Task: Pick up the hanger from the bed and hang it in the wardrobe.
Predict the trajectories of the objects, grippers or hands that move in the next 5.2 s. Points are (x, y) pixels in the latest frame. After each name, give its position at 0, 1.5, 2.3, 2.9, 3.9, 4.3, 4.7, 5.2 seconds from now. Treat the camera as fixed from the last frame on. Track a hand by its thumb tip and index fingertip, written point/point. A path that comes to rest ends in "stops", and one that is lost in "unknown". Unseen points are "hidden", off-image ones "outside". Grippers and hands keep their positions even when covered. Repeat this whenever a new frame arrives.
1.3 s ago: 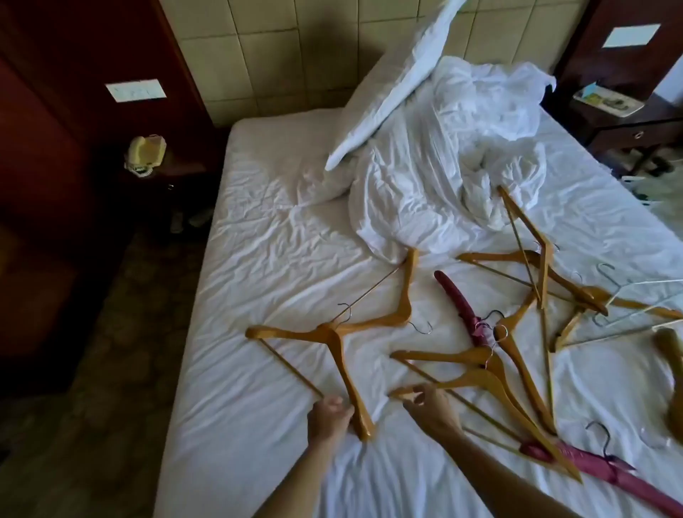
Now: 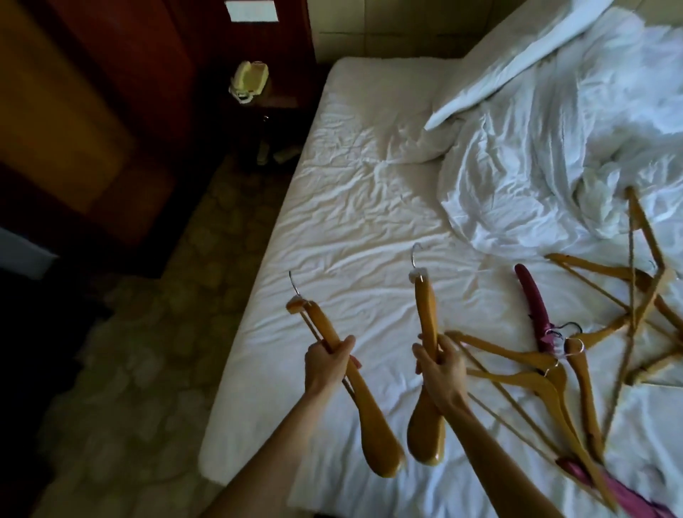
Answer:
wide-shouldered wooden hanger: (339, 358) outside hidden hidden hidden hidden hidden hidden
left hand: (351, 339)/(355, 362) outside unknown
right hand: (415, 347)/(418, 344) outside unknown

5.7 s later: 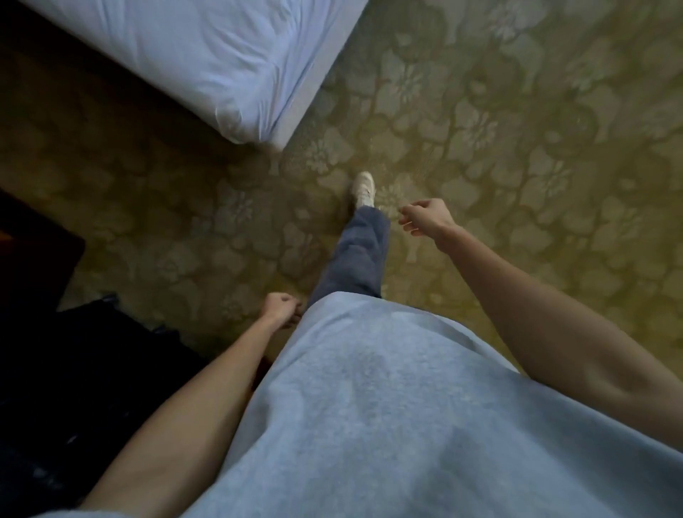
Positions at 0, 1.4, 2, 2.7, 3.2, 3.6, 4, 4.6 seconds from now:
left hand: (296, 304)/(301, 310) outside outside outside outside outside outside outside
right hand: (406, 209)/(401, 213) outside outside outside outside outside outside outside

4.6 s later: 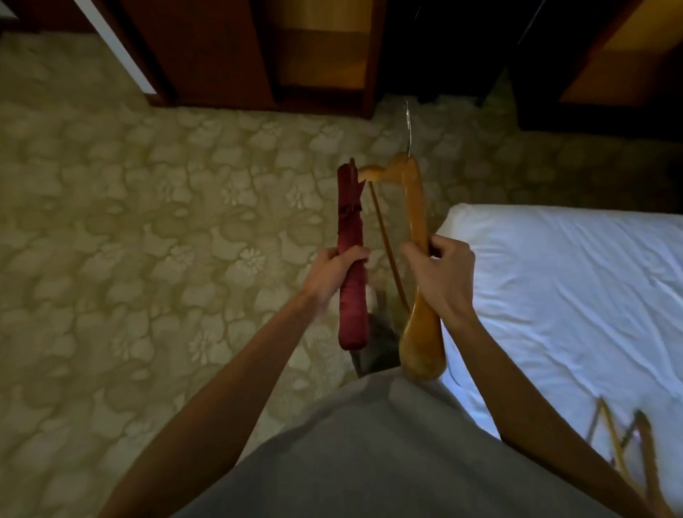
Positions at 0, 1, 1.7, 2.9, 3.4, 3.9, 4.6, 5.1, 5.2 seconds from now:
red padded hanger: (351, 251) outside outside outside outside outside hidden hidden hidden
wide-shouldered wooden hanger: (418, 256) outside outside outside outside outside hidden hidden hidden
left hand: (370, 253)/(367, 264) outside outside outside outside outside outside (303, 53)/(298, 49) (309, 63)/(304, 55)
right hand: (406, 239)/(408, 256) outside outside outside outside outside outside (257, 82)/(255, 82) (251, 92)/(248, 91)

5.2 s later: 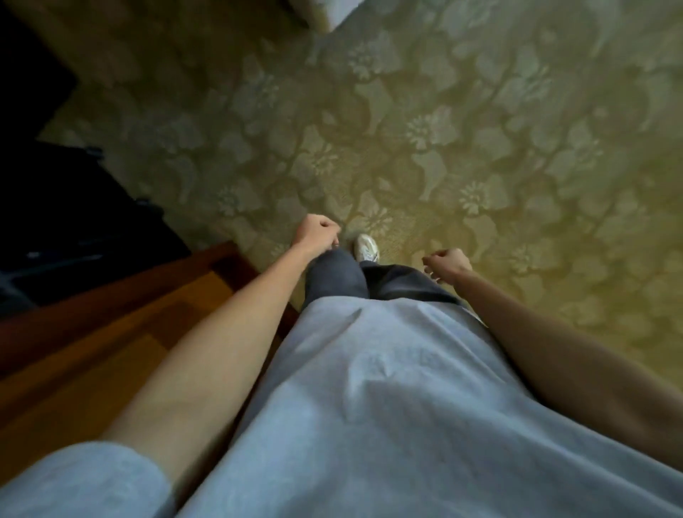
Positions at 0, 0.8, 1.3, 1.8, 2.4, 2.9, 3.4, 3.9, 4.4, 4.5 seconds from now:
left hand: (335, 231)/(339, 240) outside outside outside outside outside outside outside outside outside
right hand: (429, 261)/(425, 270) (598, 2)/(586, 19) outside outside outside outside outside outside outside outside

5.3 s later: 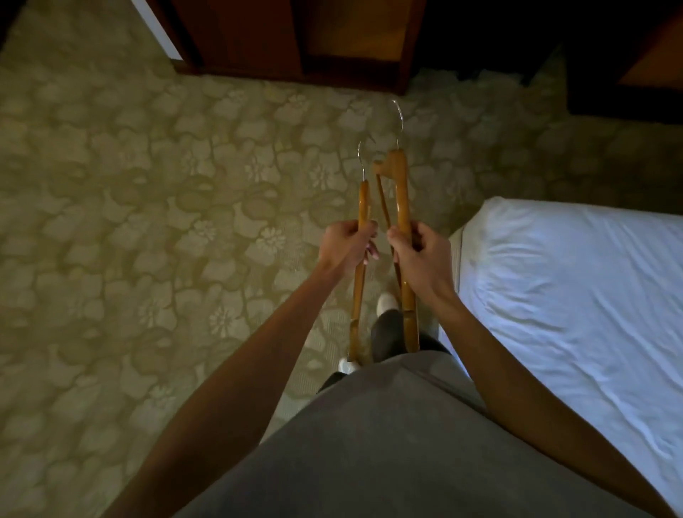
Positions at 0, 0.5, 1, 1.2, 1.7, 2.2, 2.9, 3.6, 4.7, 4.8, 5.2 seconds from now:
slim wooden hanger: (361, 256) (337, 49) outside outside outside outside outside outside outside hidden hidden
slim wooden hanger: (403, 240) (381, 40) outside outside outside outside outside outside outside hidden hidden
left hand: (371, 225)/(376, 239) (347, 7)/(349, 23) outside outside outside outside outside outside outside outside outside
right hand: (392, 231)/(391, 241) outside/(371, 7) outside outside outside outside outside outside outside outside outside

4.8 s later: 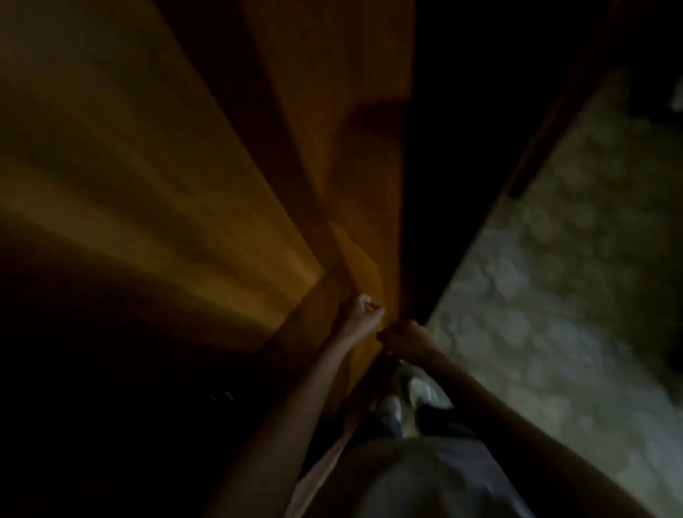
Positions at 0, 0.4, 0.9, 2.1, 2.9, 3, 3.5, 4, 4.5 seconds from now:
left hand: (381, 309)/(379, 309) (430, 404)/(433, 403) outside outside outside outside unknown
right hand: (380, 339)/(383, 349) (469, 462)/(468, 476) outside outside unknown

